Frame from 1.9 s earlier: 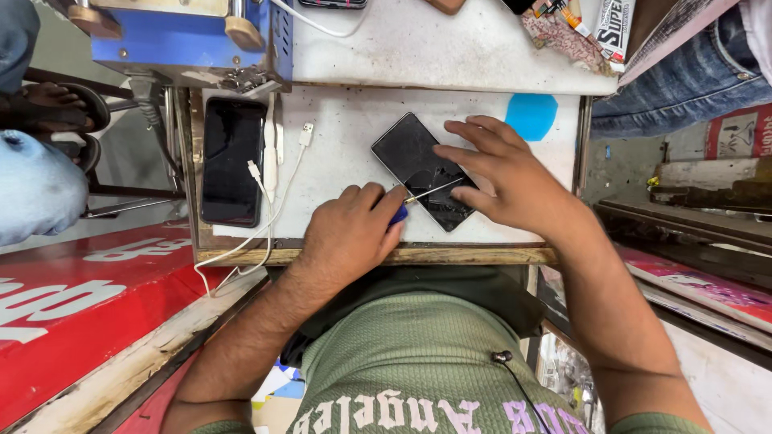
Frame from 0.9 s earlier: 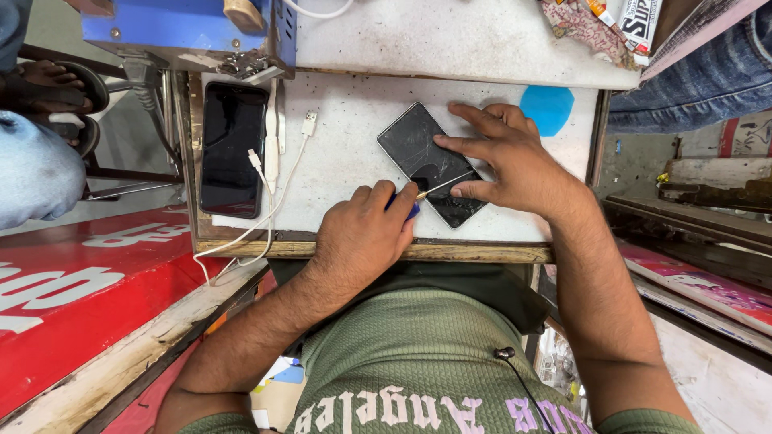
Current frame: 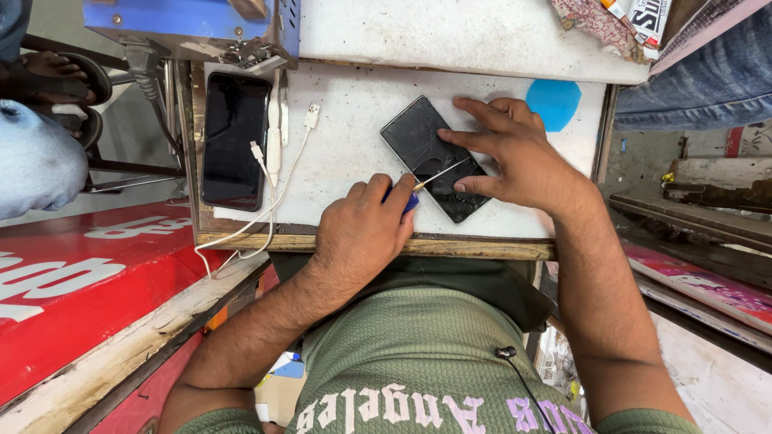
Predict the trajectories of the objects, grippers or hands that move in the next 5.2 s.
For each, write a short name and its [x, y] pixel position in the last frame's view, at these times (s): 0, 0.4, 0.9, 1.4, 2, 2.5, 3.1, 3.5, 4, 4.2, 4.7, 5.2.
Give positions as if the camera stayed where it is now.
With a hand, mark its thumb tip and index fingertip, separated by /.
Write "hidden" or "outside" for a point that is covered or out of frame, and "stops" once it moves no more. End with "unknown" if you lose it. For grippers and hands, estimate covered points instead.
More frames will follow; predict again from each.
blue-handled screwdriver-like tool: [410, 199] [409, 203] [409, 200] [406, 197] [395, 209] [393, 202] [393, 200] [391, 198] [390, 195] [402, 200] [402, 195] [402, 193]
left hand: [412, 218]/[404, 178] [411, 222]/[406, 182] [411, 220]/[403, 178] [407, 217]/[399, 176] [397, 229]/[392, 188] [398, 222]/[387, 181] [396, 219]/[386, 179] [394, 216]/[384, 176] [395, 210]/[383, 172] [405, 219]/[396, 179] [404, 216]/[395, 174] [405, 213]/[395, 172]

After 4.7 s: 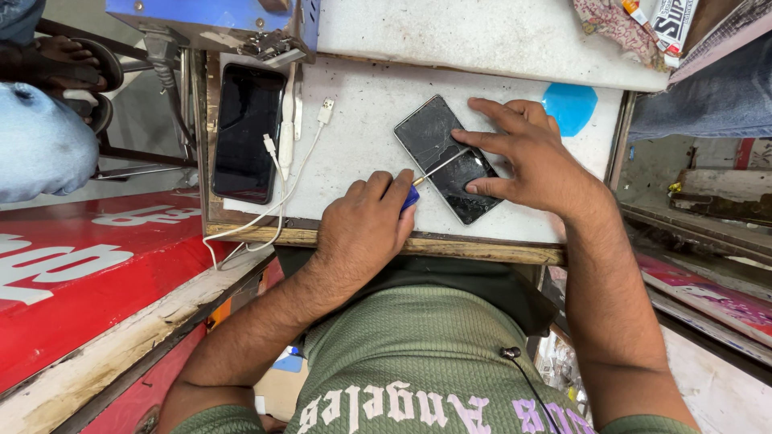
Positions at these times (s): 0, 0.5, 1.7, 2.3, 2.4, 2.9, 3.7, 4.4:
blue-handled screwdriver-like tool: [410, 194] [411, 192] [404, 203] [443, 312] [448, 318] [384, 215] [407, 200] [407, 198]
left hand: [412, 215]/[405, 172] [413, 213]/[405, 171] [411, 222]/[406, 182] [433, 336]/[460, 296] [434, 341]/[465, 299] [386, 234]/[392, 199] [409, 217]/[404, 177] [411, 216]/[404, 175]
right hand: [470, 198]/[454, 141] [470, 198]/[455, 140] [466, 197]/[456, 134] [533, 326]/[535, 311] [543, 335]/[541, 320] [681, 204]/[698, 216] [459, 195]/[458, 138] [458, 194]/[460, 133]

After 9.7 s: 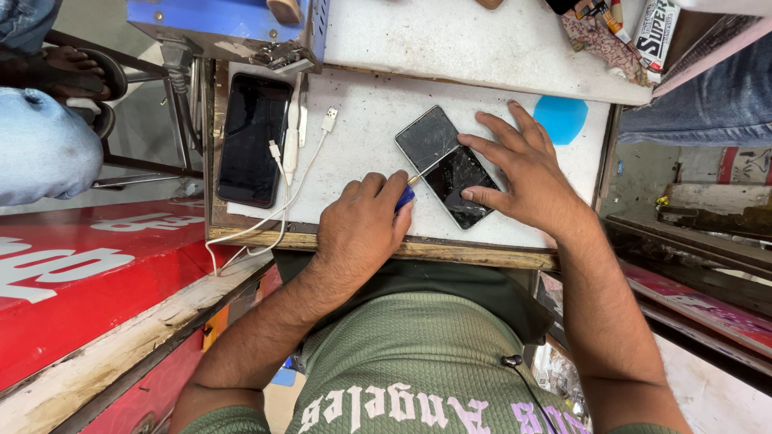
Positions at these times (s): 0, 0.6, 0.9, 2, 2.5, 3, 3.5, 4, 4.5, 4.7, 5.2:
blue-handled screwdriver-like tool: [405, 193] [404, 194] [402, 196] [397, 207] [389, 211] [386, 212] stops
left hand: [408, 209]/[398, 175] [407, 210]/[397, 175] [406, 211]/[395, 178] [398, 222]/[391, 187] [393, 229]/[385, 194] stops
right hand: [462, 201]/[460, 143] [464, 201]/[461, 143] [464, 203]/[461, 143] [467, 202]/[463, 142] [468, 202]/[464, 142] [470, 203]/[466, 142] [465, 200]/[445, 150] [447, 204]/[437, 153] stops

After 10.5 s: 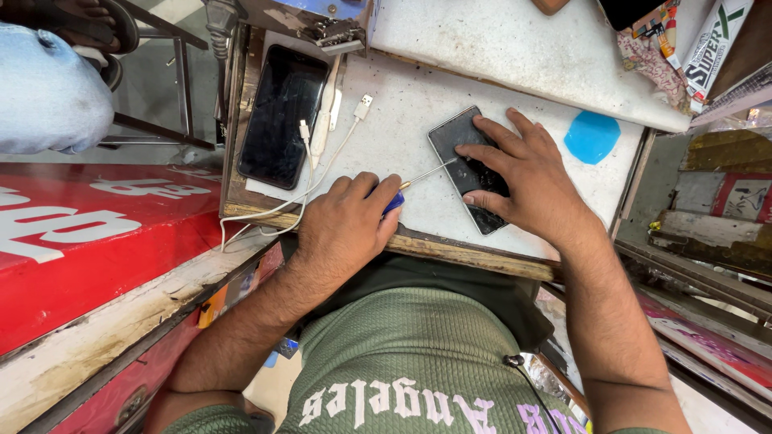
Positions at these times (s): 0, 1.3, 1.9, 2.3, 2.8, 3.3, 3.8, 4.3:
blue-handled screwdriver-like tool: [396, 199] [392, 198] [395, 198] [407, 218] [400, 221] [430, 294] [377, 234] [429, 215]
left hand: [396, 215]/[391, 179] [394, 213]/[389, 179] [396, 213]/[392, 179] [412, 233]/[411, 198] [405, 242]/[410, 193] [429, 324]/[440, 284] [383, 259]/[386, 207] [427, 234]/[435, 194]
right hand: [466, 207]/[461, 152] [467, 207]/[462, 152] [468, 207]/[463, 152] [468, 208]/[461, 148] [503, 155]/[492, 124] [489, 303]/[504, 287] [692, 258]/[687, 244] unknown

